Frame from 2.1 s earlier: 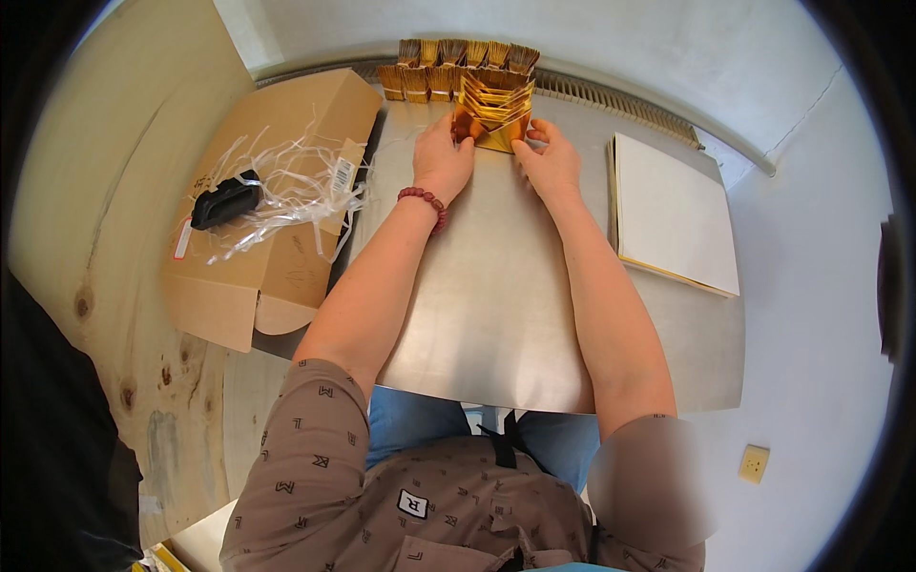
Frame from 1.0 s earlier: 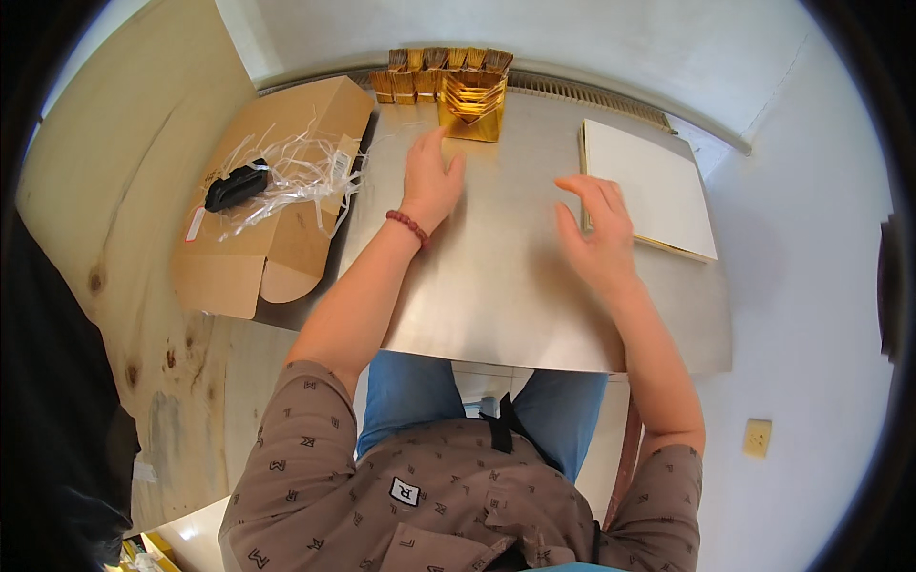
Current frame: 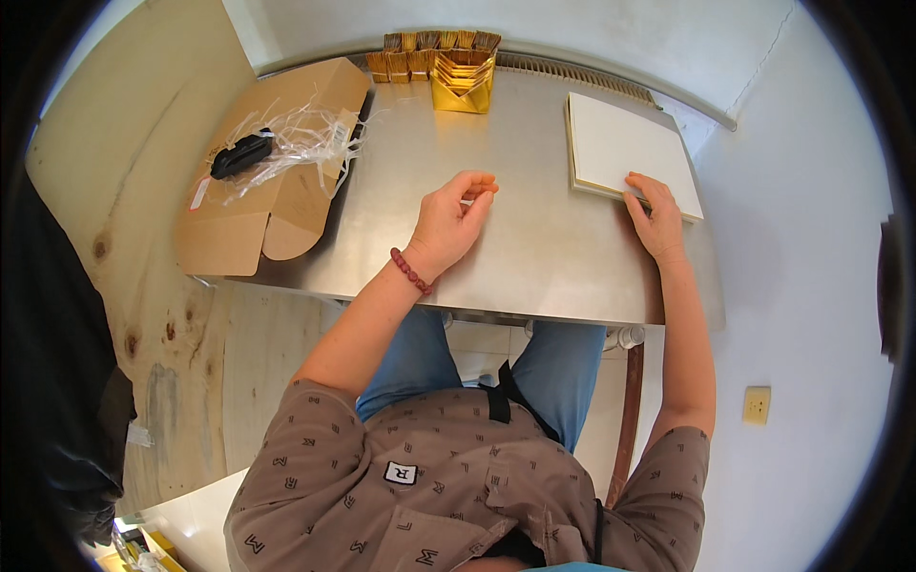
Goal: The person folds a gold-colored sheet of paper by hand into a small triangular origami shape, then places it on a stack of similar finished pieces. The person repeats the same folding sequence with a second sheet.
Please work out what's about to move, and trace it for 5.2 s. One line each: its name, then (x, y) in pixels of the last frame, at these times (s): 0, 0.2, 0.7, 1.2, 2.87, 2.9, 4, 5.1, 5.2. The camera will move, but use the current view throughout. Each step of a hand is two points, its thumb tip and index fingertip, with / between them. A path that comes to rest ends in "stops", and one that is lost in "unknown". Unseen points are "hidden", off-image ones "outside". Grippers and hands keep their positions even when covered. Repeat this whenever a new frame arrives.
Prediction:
gold foil paper sheet with white back: (630, 150) (630, 150) (629, 153) (630, 158) (532, 294) (537, 290) (502, 336) (495, 345) (494, 344)
left hand: (488, 195)/(491, 179) (490, 196)/(493, 182) (491, 198)/(498, 191) (498, 198)/(496, 172) (517, 262)/(522, 243) (514, 264)/(516, 250) (519, 289)/(522, 276) stops
right hand: (629, 195)/(630, 180) (629, 196)/(629, 180) (629, 196)/(628, 187) (630, 202)/(631, 195) (591, 287)/(597, 253) (598, 279)/(607, 238) (566, 283)/(570, 267) (561, 300)/(562, 301) (560, 301)/(562, 301)

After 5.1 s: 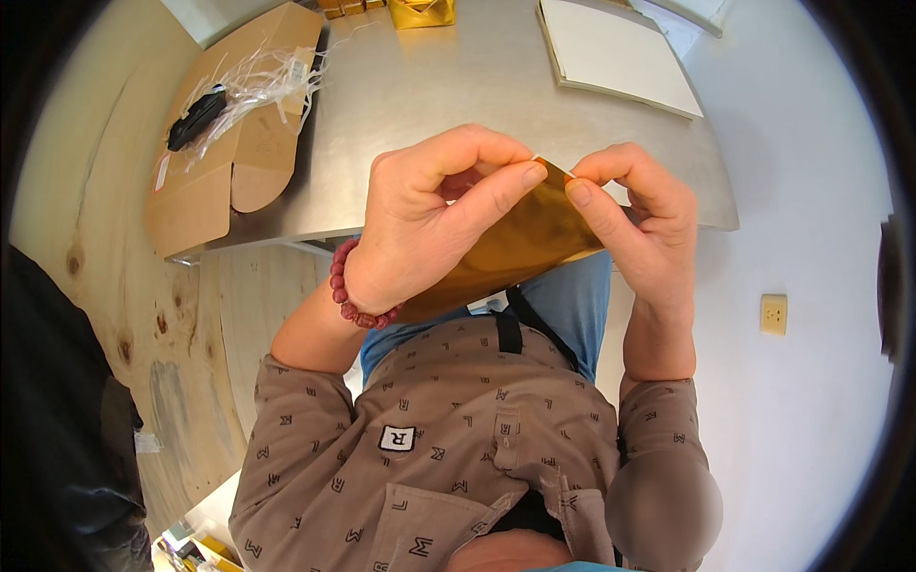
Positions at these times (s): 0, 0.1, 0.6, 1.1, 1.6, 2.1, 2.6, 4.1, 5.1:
gold foil paper sheet with white back: (504, 246) (502, 245) (504, 247) (507, 247) (505, 233) (515, 225) (514, 220) (510, 262) (522, 177)
left hand: (529, 176)/(525, 170) (529, 176)/(525, 170) (523, 176)/(525, 166) (524, 174)/(526, 165) (495, 131)/(487, 133) (473, 112)/(466, 116) (468, 111)/(460, 116) (519, 172)/(514, 169) (428, 156)/(425, 152)
right hand: (572, 185)/(574, 187) (571, 187)/(574, 188) (569, 187)/(571, 189) (570, 188)/(573, 189) (574, 183)/(577, 183) (583, 149)/(583, 147) (611, 138)/(600, 160) (566, 168)/(567, 160) (692, 111)/(688, 103)

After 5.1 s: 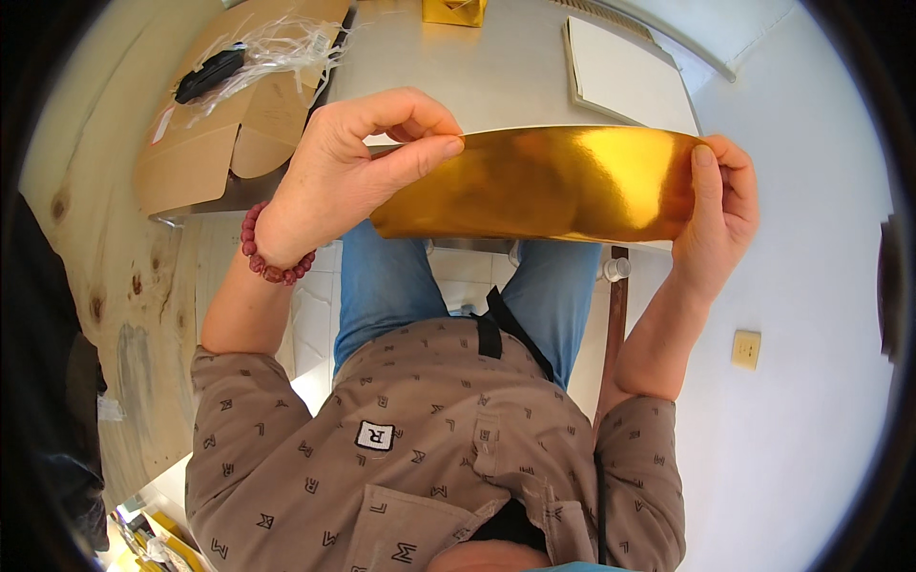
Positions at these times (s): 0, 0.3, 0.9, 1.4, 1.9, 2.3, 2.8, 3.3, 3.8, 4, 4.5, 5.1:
gold foil paper sheet with white back: (537, 183) (539, 175) (539, 165) (541, 160) (537, 157) (536, 157) (520, 156) (514, 161) (520, 166) (521, 166) (522, 164) (514, 157)
left hand: (450, 148)/(447, 143) (434, 137)/(431, 133) (413, 112)/(412, 105) (405, 105)/(412, 95) (401, 98)/(406, 98) (401, 99)/(403, 96) (420, 99)/(415, 109) (435, 116)/(426, 118) (460, 134)/(503, 127) (457, 131)/(498, 130) (466, 130)/(499, 127) (636, 248)/(616, 161)
right hand: (703, 148)/(700, 140) (716, 158)/(711, 150) (720, 163)/(714, 155) (716, 164)/(708, 158) (702, 159)/(694, 152) (701, 162)/(693, 153) (640, 148)/(633, 147) (607, 151)/(608, 151) (605, 154)/(601, 149) (603, 155)/(600, 151) (594, 159)/(599, 148) (593, 163)/(598, 148)

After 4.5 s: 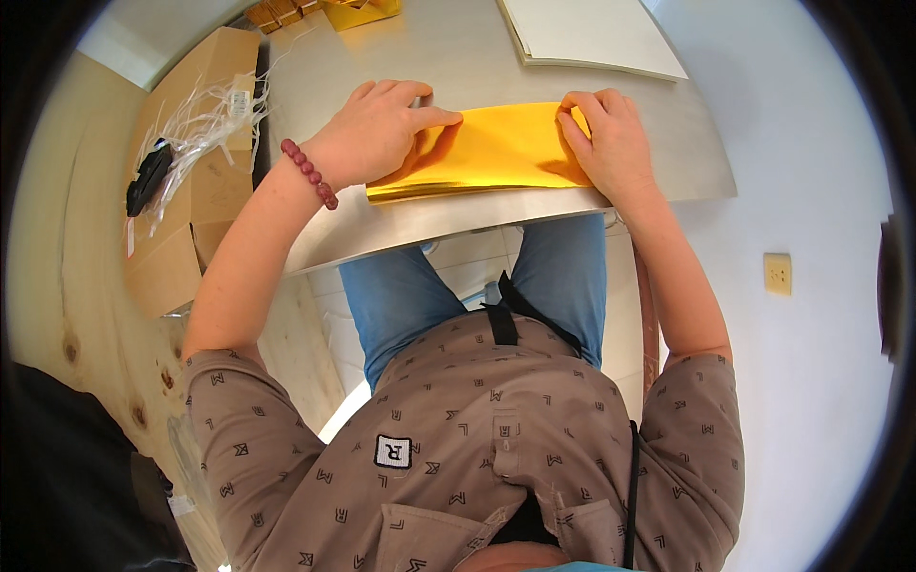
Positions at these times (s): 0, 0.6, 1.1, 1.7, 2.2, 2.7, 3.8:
left hand: (418, 132)/(451, 115) (637, 209)/(589, 117) (581, 251)/(551, 161) (459, 272)/(433, 189) (495, 192)/(497, 148) (491, 194)/(506, 139) (413, 203)/(416, 138)
right hand: (567, 117)/(568, 104) (567, 122)/(568, 103) (566, 107)/(565, 97) (571, 109)/(568, 99) (576, 114)/(572, 102) (580, 121)/(574, 109) (476, 263)/(463, 210)

